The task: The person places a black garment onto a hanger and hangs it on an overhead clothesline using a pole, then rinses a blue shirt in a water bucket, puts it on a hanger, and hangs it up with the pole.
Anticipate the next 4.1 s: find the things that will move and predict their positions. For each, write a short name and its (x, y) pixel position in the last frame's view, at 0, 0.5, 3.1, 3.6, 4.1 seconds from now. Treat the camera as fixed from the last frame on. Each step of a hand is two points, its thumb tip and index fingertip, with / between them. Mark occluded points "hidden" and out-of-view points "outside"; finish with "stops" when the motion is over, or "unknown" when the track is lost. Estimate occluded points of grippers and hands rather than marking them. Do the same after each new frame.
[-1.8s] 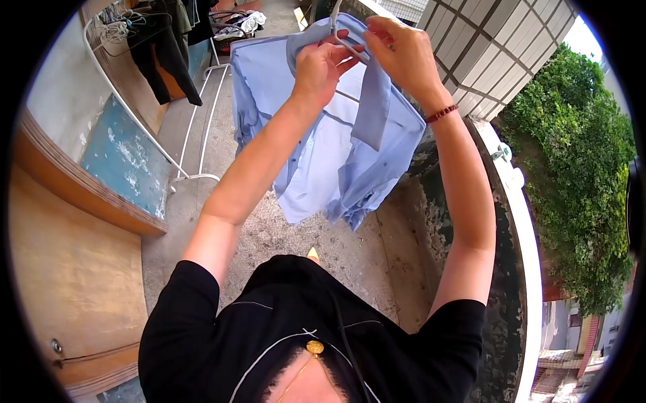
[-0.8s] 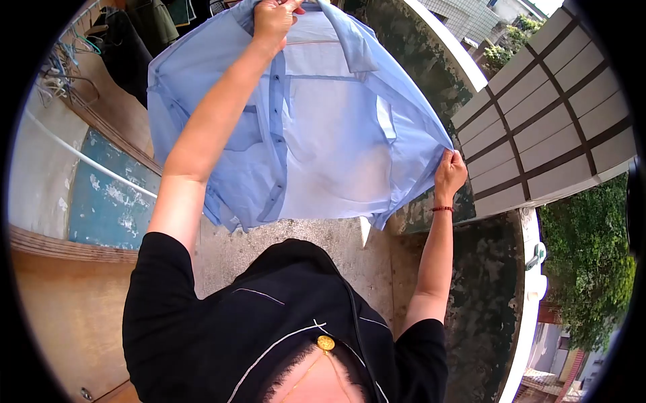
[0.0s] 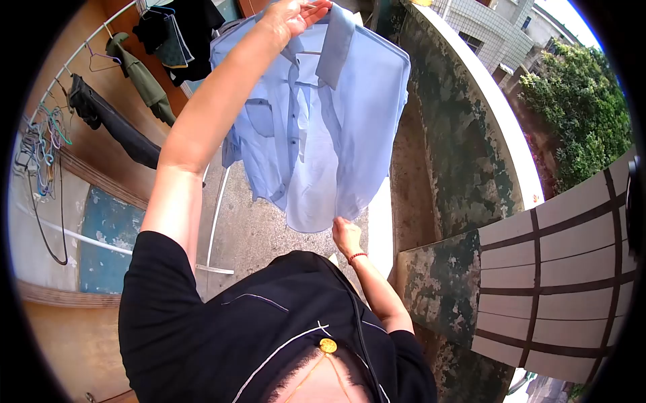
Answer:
light blue shirt: (315, 121) (348, 95) hidden hidden outside
left hand: outside (331, 4)/(338, 9) unknown
right hand: (336, 223)/(336, 221) (403, 205)/(401, 205) unknown

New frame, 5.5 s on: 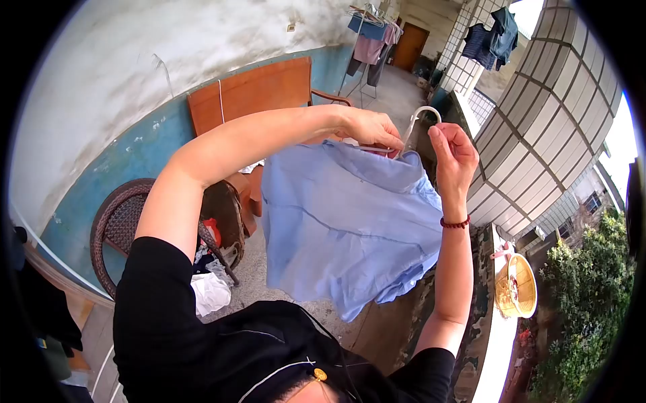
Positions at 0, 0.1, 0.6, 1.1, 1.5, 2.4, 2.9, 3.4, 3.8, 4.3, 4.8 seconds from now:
light blue shirt: (348, 222) (361, 218) (379, 181) (381, 127) (390, 123) (404, 105) (412, 84) (422, 91) (419, 90) (425, 81) (423, 85)
white clothes hanger: (408, 136) (415, 139) (425, 138) (425, 112) (430, 100) (424, 90) hidden hidden hidden (439, 64) (436, 68)
metal clothes pole with forked tip: hidden hidden hidden hidden hidden hidden (437, 173) (443, 178) (449, 178) (455, 171) (436, 94)
left hand: (403, 149)/(390, 159) (412, 150)/(399, 159) (398, 134)/(406, 127) (395, 90)/(398, 93) (387, 92)/(384, 95) (408, 89)/(404, 90) (419, 62)/(417, 63) (434, 43)/(432, 43) (429, 46)/(426, 43) (429, 65)/(427, 66) (426, 70)/(426, 69)
right hand: (427, 139)/(431, 142) (442, 133)/(443, 137) (431, 144)/(436, 162) (426, 115)/(428, 133) (431, 102)/(434, 118) (429, 94)/(429, 104) (427, 149)/(427, 151) (419, 149)/(418, 149) (438, 173)/(437, 177) (455, 171)/(451, 175) (433, 104)/(432, 106)

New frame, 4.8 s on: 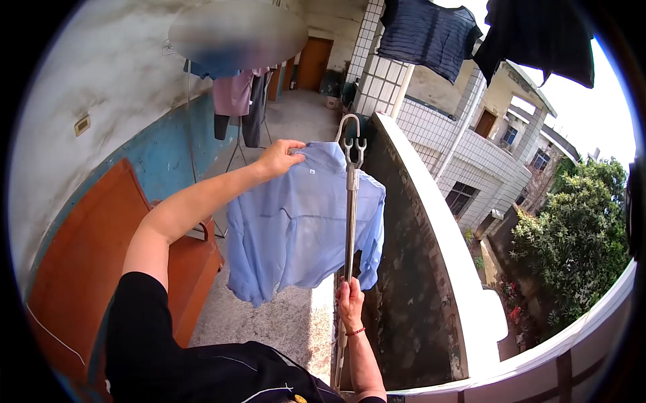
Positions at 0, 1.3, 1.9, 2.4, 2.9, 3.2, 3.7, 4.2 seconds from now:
light blue shirt: (303, 222) (308, 254) (336, 209) (346, 118) (402, 28) (429, 27) (435, 44) (401, 66)
white clothes hanger: (338, 139) (326, 175) (366, 91) outside hidden hidden hidden hidden
metal clothes pole with forked tip: (349, 262) (346, 278) (373, 240) (415, 147) (465, 68) (461, 39) (464, 93) (340, 254)
left hand: (304, 158)/(305, 149) (323, 183)/(325, 185) (372, 317)/(372, 305) (431, 161)/(427, 154) (236, 254)/(238, 234) (169, 284)/(170, 283) (174, 294)/(176, 296) (184, 288)/(186, 291)
right hand: (346, 283)/(344, 284) (347, 290)/(343, 294) (374, 226)/(365, 225) (348, 332)/(350, 339) (458, 104)/(452, 119) (457, 59)/(450, 74) (448, 134)/(452, 154) (359, 228)/(357, 241)

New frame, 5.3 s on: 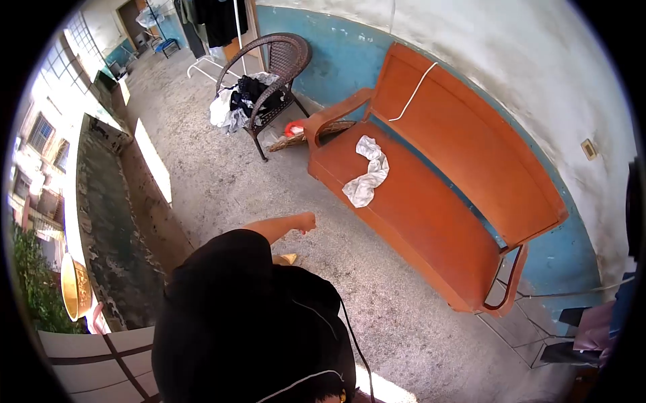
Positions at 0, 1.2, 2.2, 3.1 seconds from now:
dark garment: (257, 93) (257, 93) (256, 85) (262, 70)
left hand: (312, 226)/(309, 230) (176, 171)/(179, 174) (190, 132)/(191, 136) (199, 112)/(198, 116)
right hand: (378, 365)/(372, 365) (246, 98)/(249, 95) (238, 86)/(250, 84) (256, 64)/(260, 67)

